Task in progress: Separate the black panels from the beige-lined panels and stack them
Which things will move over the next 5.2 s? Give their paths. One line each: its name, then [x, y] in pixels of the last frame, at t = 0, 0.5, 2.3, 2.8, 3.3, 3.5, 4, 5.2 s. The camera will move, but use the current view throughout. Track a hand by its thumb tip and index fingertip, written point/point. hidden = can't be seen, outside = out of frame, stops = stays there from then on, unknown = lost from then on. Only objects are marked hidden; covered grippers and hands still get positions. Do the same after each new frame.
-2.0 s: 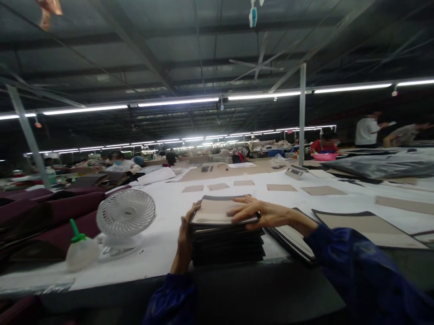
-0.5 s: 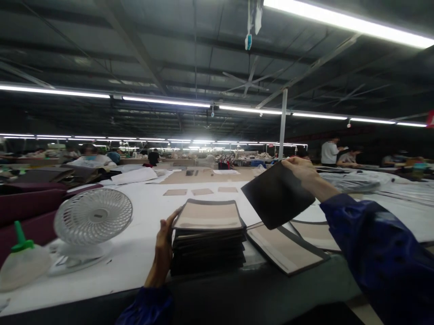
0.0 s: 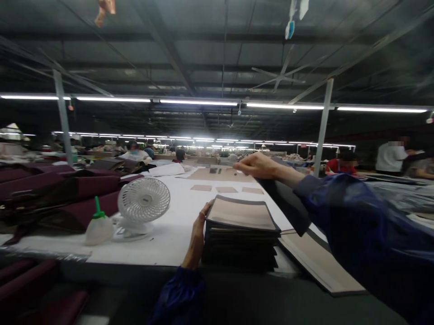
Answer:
beige-lined black panel: [286, 200] [232, 214] [236, 212] hidden hidden hidden hidden hidden
beige-lined black panel: [320, 260] hidden hidden [233, 205] [236, 208] [233, 206] [233, 207] [244, 207]
left hand: [201, 210]/[212, 202] [193, 209]/[205, 199] [195, 210]/[207, 201] [194, 209]/[203, 198] unknown
right hand: [231, 165]/[246, 176] [191, 204]/[195, 210] unknown

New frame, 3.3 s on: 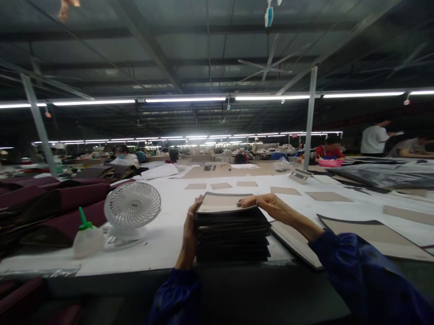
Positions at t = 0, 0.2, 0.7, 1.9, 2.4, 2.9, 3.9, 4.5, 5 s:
beige-lined black panel: [297, 242] [297, 242] [297, 242] [297, 242] [297, 242] [297, 242] [342, 201] [277, 166] [242, 166]
right hand: [255, 199]/[242, 207] [249, 183]/[241, 197] [244, 182]/[236, 199] [246, 178]/[247, 189] [300, 184]/[284, 199] [315, 274]/[301, 239] [371, 178]/[361, 188] [327, 166]/[302, 165] [267, 164]/[269, 162]

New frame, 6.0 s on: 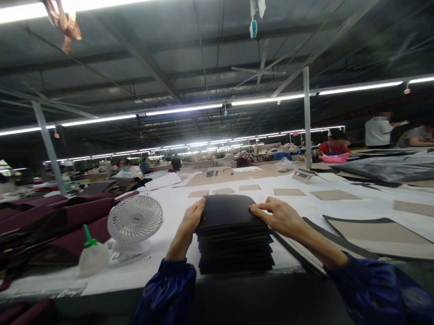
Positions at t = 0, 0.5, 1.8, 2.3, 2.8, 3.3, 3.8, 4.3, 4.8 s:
beige-lined black panel: [305, 250] [305, 250] [274, 175] [218, 211] [236, 226] [234, 205] [227, 209] stops
left hand: [206, 197]/[210, 199] [206, 202]/[203, 197] [192, 206]/[198, 199] unknown
right hand: [251, 206]/[248, 206] [322, 286]/[307, 248] [298, 156]/[298, 166] [251, 202]/[244, 202] [279, 216]/[269, 205] [272, 203]/[267, 201] [259, 213]/[253, 208] [270, 197]/[253, 195] [320, 294]/[299, 248]

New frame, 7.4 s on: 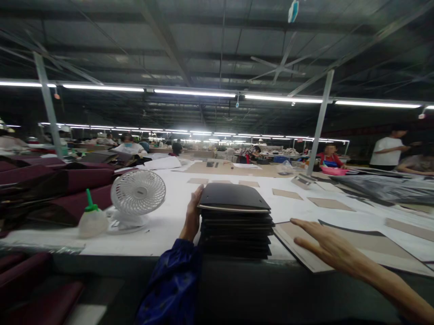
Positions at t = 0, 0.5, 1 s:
beige-lined black panel: [309, 245] [319, 219] [234, 192]
right hand: [294, 241]/[290, 224] [329, 210]/[326, 210] [257, 202]/[245, 198]

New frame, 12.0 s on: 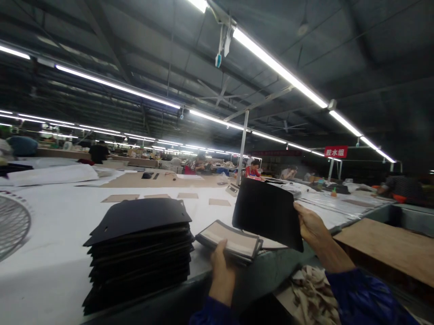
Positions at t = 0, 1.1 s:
bundle of beige-lined panels: [229, 242] [215, 237]
beige-lined black panel: [267, 213] [272, 291]
left hand: [227, 238]/[226, 235] [229, 247]/[215, 230]
right hand: [289, 202]/[290, 203] [306, 256]/[298, 251]

